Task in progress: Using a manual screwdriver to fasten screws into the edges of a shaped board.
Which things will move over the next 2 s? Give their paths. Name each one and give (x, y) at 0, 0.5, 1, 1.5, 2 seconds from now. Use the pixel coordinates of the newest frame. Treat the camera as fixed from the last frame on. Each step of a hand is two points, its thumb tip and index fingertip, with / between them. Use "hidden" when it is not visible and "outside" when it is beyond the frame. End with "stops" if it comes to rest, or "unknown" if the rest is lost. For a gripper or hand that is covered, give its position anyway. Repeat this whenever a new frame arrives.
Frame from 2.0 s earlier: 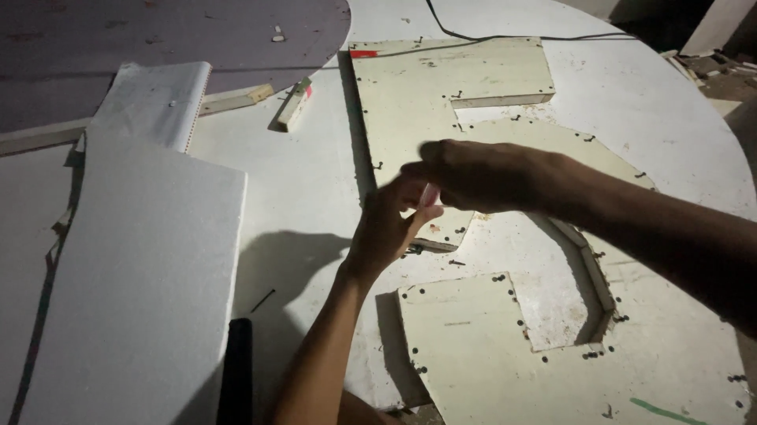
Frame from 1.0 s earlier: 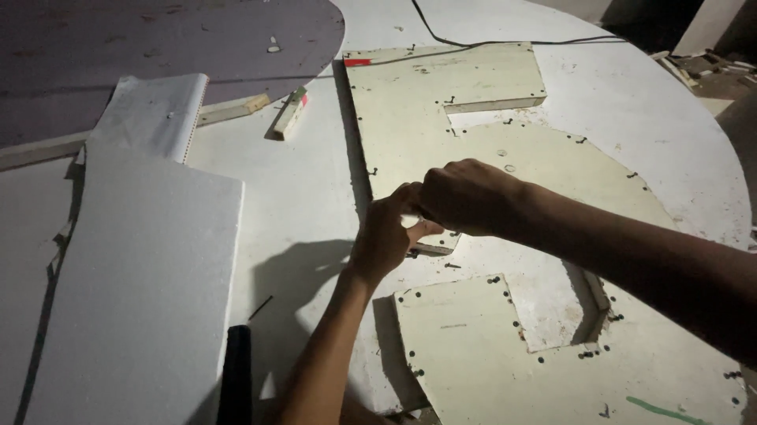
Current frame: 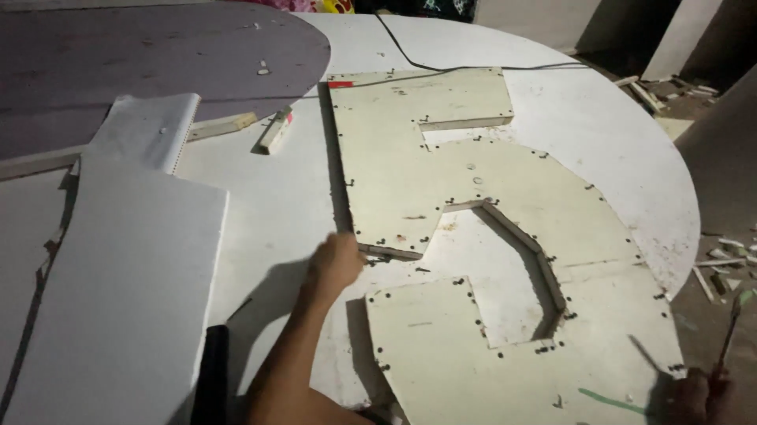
red-handled screwdriver: (720, 372) (721, 375) (706, 370) (704, 366) (697, 363)
left hand: (363, 257)/(354, 256) (369, 246)/(374, 254) (364, 245)/(364, 254) (380, 248)/(376, 259) (367, 245)/(373, 257)
right hand: (707, 376)/(713, 364) (682, 380)/(691, 378) (673, 377)/(679, 369) (670, 386)/(672, 374) (669, 387)/(667, 367)

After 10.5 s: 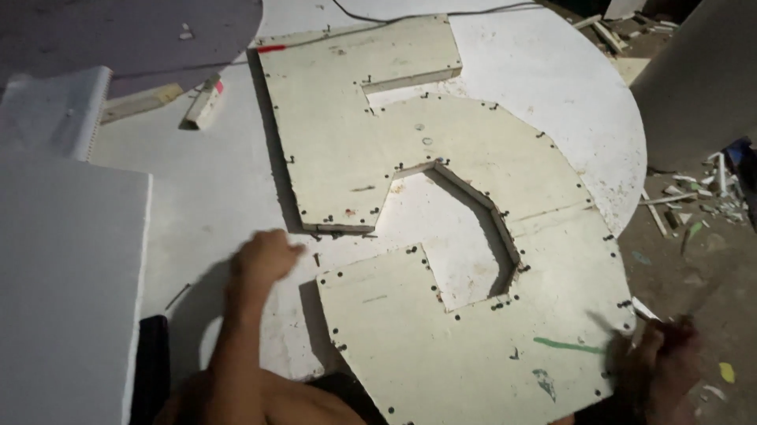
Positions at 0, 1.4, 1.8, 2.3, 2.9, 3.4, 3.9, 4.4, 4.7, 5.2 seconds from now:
red-handled screwdriver: (679, 327) (376, 187) (368, 194) (346, 196) stops
left hand: (305, 248)/(286, 254) (320, 218)/(327, 215) (324, 221)/(326, 216) stops
right hand: (648, 324)/(671, 317) (384, 183)/(379, 177) (364, 194)/(366, 196) (346, 223)/(347, 214) (349, 235)/(347, 222) stops

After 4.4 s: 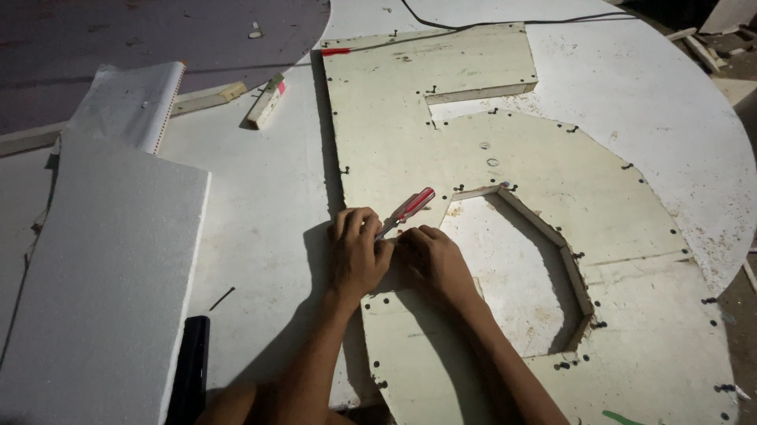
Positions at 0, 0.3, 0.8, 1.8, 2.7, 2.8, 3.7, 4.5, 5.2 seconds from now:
red-handled screwdriver: (405, 215) (405, 214) (405, 214) (365, 194) (382, 195) (383, 192) (380, 195) (369, 202) (365, 201)
left hand: (382, 241)/(379, 240) (382, 241)/(379, 240) (382, 240)/(378, 241) (389, 228)/(384, 225) (386, 226)/(384, 223) (388, 230)/(385, 226) (382, 226)/(383, 223) (382, 232)/(378, 227) (384, 232)/(381, 231)
right hand: (407, 262)/(407, 246) (405, 263)/(405, 244) (407, 260)/(405, 241) (403, 262)/(393, 230) (404, 256)/(397, 242) (403, 257)/(398, 242) (406, 254)/(400, 225) (403, 257)/(400, 233) (405, 256)/(401, 234)

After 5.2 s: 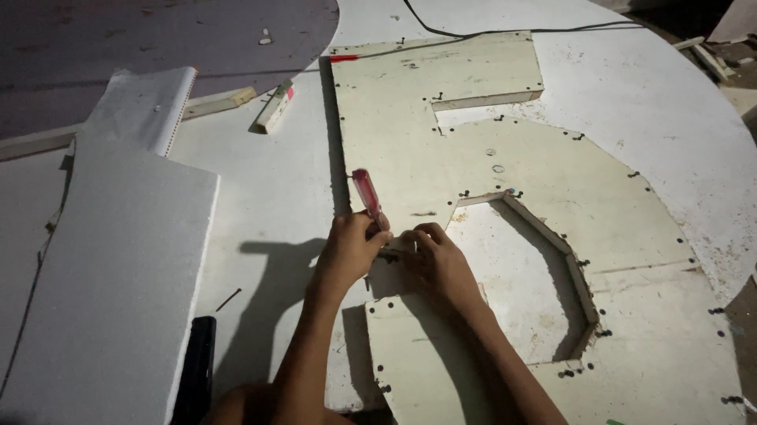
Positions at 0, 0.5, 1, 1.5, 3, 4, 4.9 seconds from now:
red-handled screwdriver: (371, 205) (375, 197) (388, 198) (389, 196) (394, 209) (397, 209) (405, 212)
left hand: (389, 237)/(386, 235) (395, 201)/(373, 199) (395, 200)/(381, 187) (393, 201)/(386, 188) (416, 220)/(408, 204) (413, 225)/(406, 219) (413, 225)/(410, 222)
right hand: (410, 261)/(406, 239) (409, 262)/(405, 241) (409, 262)/(406, 241) (411, 254)/(406, 235) (400, 200)/(411, 193) (393, 213)/(404, 204) (401, 195)/(429, 194)

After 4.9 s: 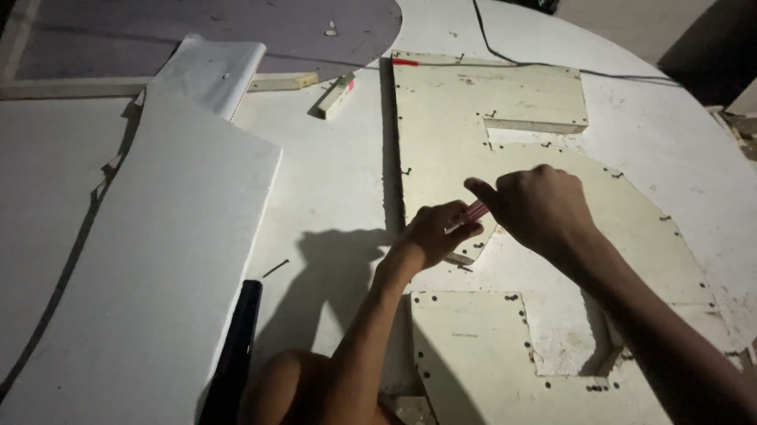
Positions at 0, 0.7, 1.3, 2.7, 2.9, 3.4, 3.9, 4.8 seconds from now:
red-handled screwdriver: (472, 214) (466, 204) (466, 209) (465, 215) (467, 213) (465, 220) (460, 221) (458, 206)
right hand: (478, 196)/(501, 200) (480, 224)/(492, 217) (476, 217)/(476, 192) (467, 193)/(495, 211) (479, 213)/(477, 207) (469, 201)/(491, 207) (464, 206)/(486, 208) (481, 198)/(472, 181)

